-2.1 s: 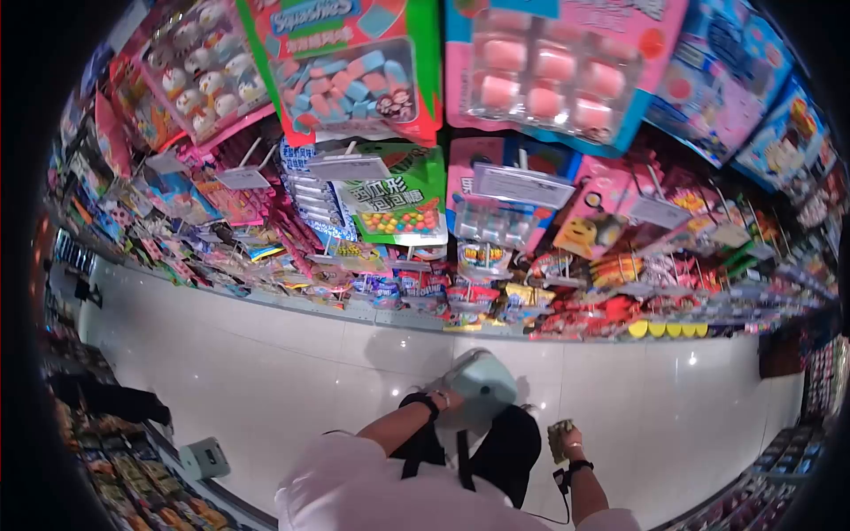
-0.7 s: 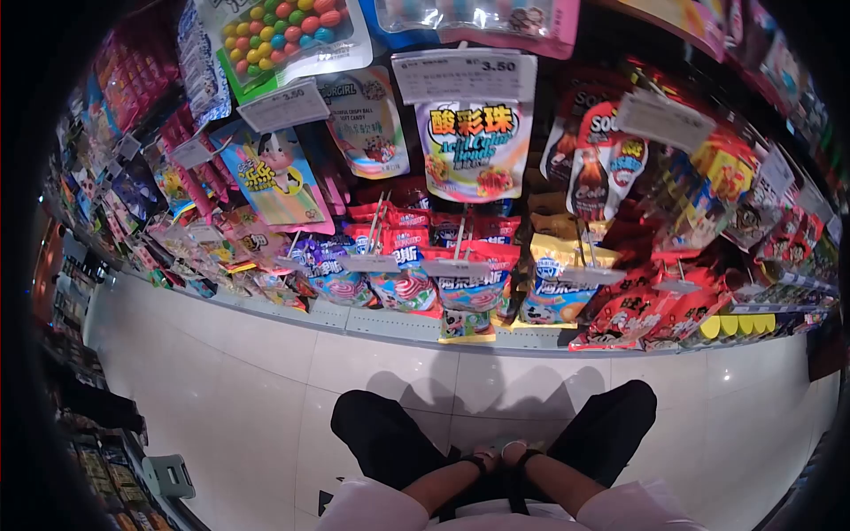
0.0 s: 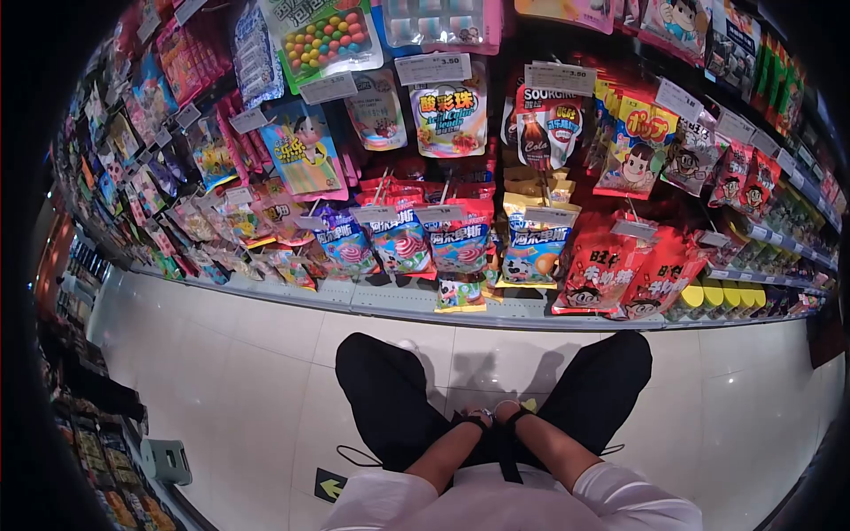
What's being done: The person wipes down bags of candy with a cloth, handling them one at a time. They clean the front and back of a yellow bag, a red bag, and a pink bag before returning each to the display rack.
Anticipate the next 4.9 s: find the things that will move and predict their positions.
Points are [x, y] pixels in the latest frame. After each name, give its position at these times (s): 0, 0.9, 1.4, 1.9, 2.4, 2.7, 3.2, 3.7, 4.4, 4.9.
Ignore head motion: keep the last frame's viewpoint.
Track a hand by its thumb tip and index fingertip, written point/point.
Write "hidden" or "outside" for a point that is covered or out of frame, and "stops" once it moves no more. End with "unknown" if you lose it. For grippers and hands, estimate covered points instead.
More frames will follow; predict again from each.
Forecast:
green cloth: [529, 406] [522, 424] [518, 433] [517, 433] [517, 427] [514, 425] [540, 356] [568, 255] [547, 238] [557, 226]
left hand: [484, 421]/[482, 419] [499, 422]/[498, 416] [495, 429]/[492, 424] [513, 419]/[511, 409] [222, 490]/[155, 388] [249, 472]/[178, 422] [294, 430]/[237, 473] [445, 428]/[418, 475] [526, 224]/[502, 195] [521, 202]/[501, 186]
right hand: [495, 417]/[497, 416] [509, 418]/[512, 412] [516, 428]/[523, 428] [511, 437]/[517, 432] [510, 432]/[517, 428] [510, 420]/[512, 417] [510, 395]/[507, 394] [575, 239]/[589, 218] [546, 222]/[576, 195] [554, 206]/[576, 191]

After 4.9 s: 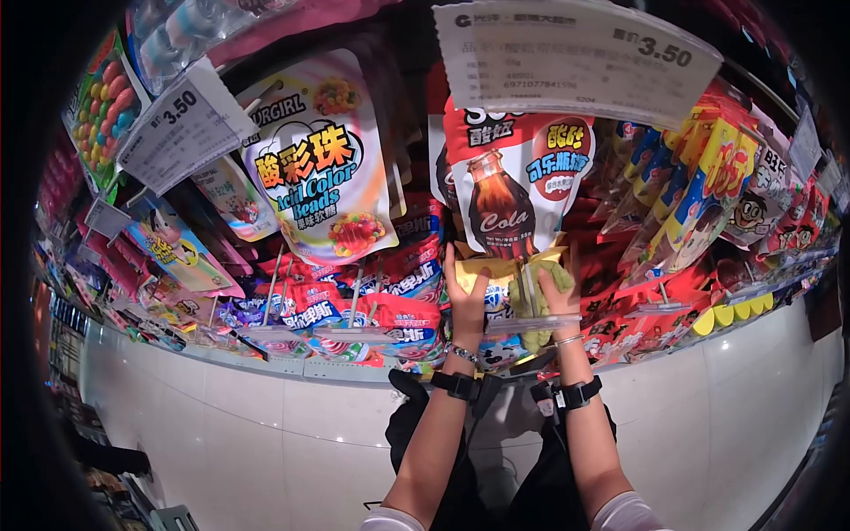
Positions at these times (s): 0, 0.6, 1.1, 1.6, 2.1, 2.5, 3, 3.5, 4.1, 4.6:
green cloth: [542, 300] [530, 335] [533, 354] [538, 379] [574, 406] [515, 411] [535, 381] [556, 377] [580, 372] [583, 357]
yellow and blue candy bag: [502, 308] [505, 323] [507, 335] [511, 340] [504, 408] [503, 409] [507, 414] [518, 420] [521, 366] [523, 355]
left hand: [486, 271]/[453, 244] [484, 294]/[465, 275] [491, 323]/[457, 291] [515, 375]/[477, 330] [504, 430]/[472, 389] [496, 431]/[477, 392] [505, 445]/[481, 397] [508, 427]/[493, 391] [515, 388]/[483, 344] [520, 366]/[490, 331]
right hand: [537, 272]/[569, 240] [545, 299]/[569, 276] [549, 327]/[577, 299] [549, 355]/[588, 320] [591, 386]/[618, 352] [490, 445]/[464, 434] [534, 386]/[523, 367] [534, 403]/[507, 409] [563, 372]/[560, 348] [567, 356]/[561, 340]

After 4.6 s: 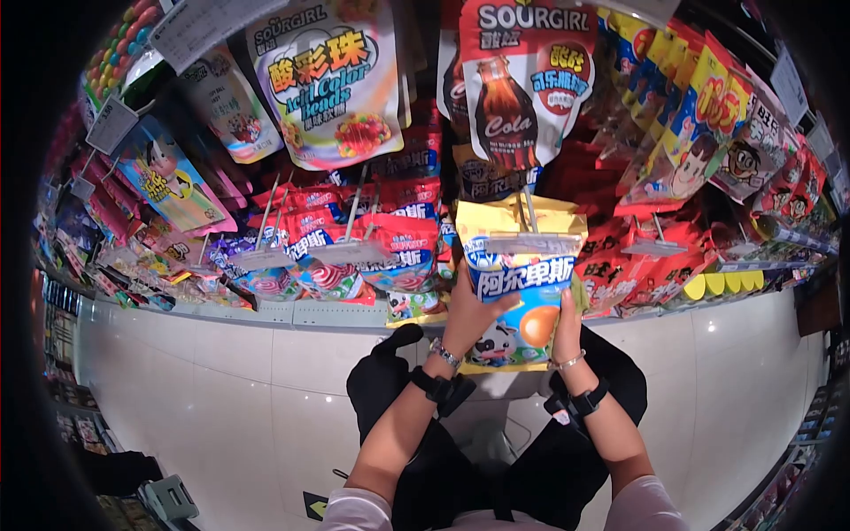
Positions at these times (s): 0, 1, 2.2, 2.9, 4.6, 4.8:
green cloth: [579, 295] [571, 287] [440, 332] [442, 328] [450, 335] [449, 336]
yellow and blue candy bag: [518, 292] [514, 284] [515, 260] stops
left hand: [518, 295]/[488, 259] [515, 284]/[481, 247] [483, 364]/[481, 350] [447, 406]/[449, 385] [350, 383]/[339, 382] [355, 390]/[348, 386]
right hand: [564, 291]/[557, 277] [559, 282]/[557, 269] [430, 338]/[432, 319] [429, 314]/[443, 296] [442, 318]/[450, 311] [442, 320]/[451, 309]

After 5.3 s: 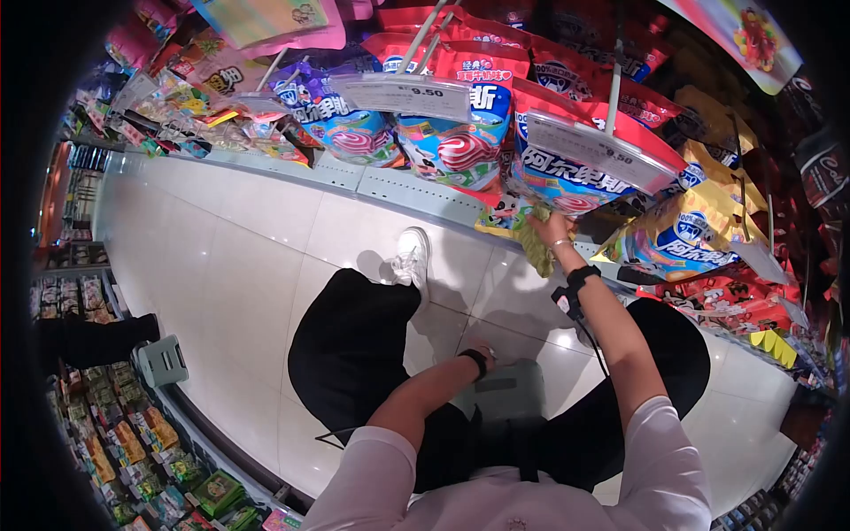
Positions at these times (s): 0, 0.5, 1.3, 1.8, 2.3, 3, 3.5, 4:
green cloth: [534, 240] [545, 253] [599, 394] [562, 335] [591, 290] [664, 269] [642, 340] [632, 336]
yellow and blue candy bag: [510, 215] [530, 227] [550, 332] [573, 320] [563, 344] [561, 311] [582, 304] [581, 299]
left hand: [487, 353]/[485, 348] [495, 352]/[495, 325] [544, 330]/[548, 304] [547, 340]/[553, 300] [575, 338]/[571, 294] [546, 299]/[552, 280] [566, 291]/[559, 258] [564, 299]/[560, 278]
right hand: [525, 217]/[538, 202] [543, 225]/[549, 213] [576, 383]/[581, 371] [530, 394]/[521, 363] [572, 335]/[571, 298] [701, 272]/[682, 257] [622, 334]/[603, 292] [608, 331]/[601, 288]

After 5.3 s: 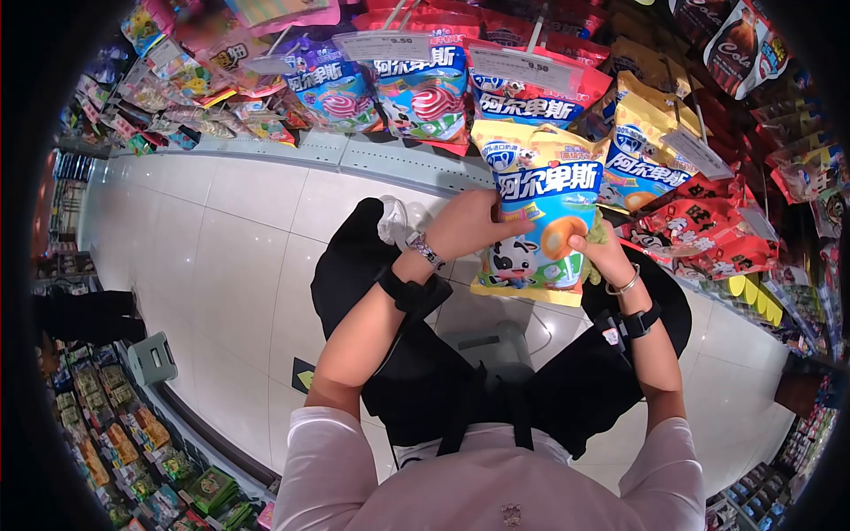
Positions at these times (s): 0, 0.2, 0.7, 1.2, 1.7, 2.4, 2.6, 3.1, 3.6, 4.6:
green cloth: [594, 250] [590, 258] hidden hidden hidden [428, 177] [472, 194] [534, 193] [544, 268] [561, 266]
yellow and blue candy bag: [539, 215] [535, 225] [519, 268] [509, 259] [425, 187] [380, 157] stops
yellow and blue candy bag: hidden hidden [509, 170] [509, 170] [509, 170] [509, 170] [509, 170] [519, 169] [513, 230] [552, 249]
left hand: [528, 230]/[494, 222] [529, 237]/[494, 233] [514, 229]/[505, 243] [535, 254]/[541, 241] [519, 227]/[524, 218] [499, 202]/[501, 188] [506, 206]/[508, 191] [525, 229]/[528, 219] [488, 222]/[478, 190] [525, 237]/[520, 203]
right hand: [571, 236]/[565, 217] [568, 247]/[561, 225] [547, 257]/[523, 260] [525, 255]/[513, 260] [444, 177]/[441, 178] [419, 152]/[430, 142] [470, 167]/[489, 155] [528, 169]/[537, 167] [527, 245]/[519, 245] [567, 269]/[566, 235]

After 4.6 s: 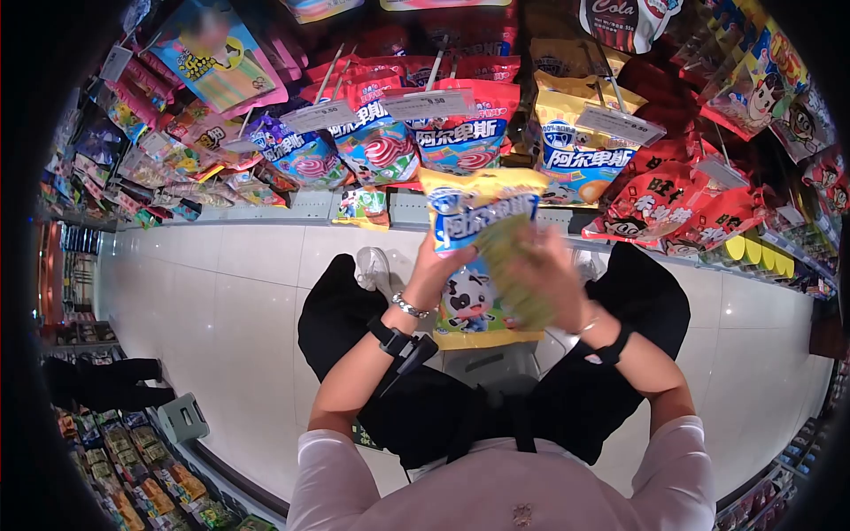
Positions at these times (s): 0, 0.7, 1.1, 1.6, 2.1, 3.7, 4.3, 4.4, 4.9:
green cloth: [515, 271] [574, 266] [539, 281] [547, 279] [458, 195] [480, 200] hidden hidden hidden
yellow and blue candy bag: [483, 256] [501, 261] [474, 264] [486, 287] [421, 216] [405, 209] stops
left hand: [474, 252]/[467, 222] [486, 282]/[486, 249] [465, 260]/[463, 236] [473, 284]/[445, 255] [467, 268]/[442, 240] [461, 241]/[453, 216] [460, 242]/[447, 220] [459, 245]/[448, 223] [477, 243]/[471, 219]
right hand: [522, 272]/[514, 241] [543, 222]/[526, 215] [539, 263]/[510, 270] [528, 295]/[520, 298] [443, 207]/[446, 209] [509, 218]/[510, 210] [477, 185]/[479, 179] [483, 182]/[485, 176] [510, 188]/[514, 183]

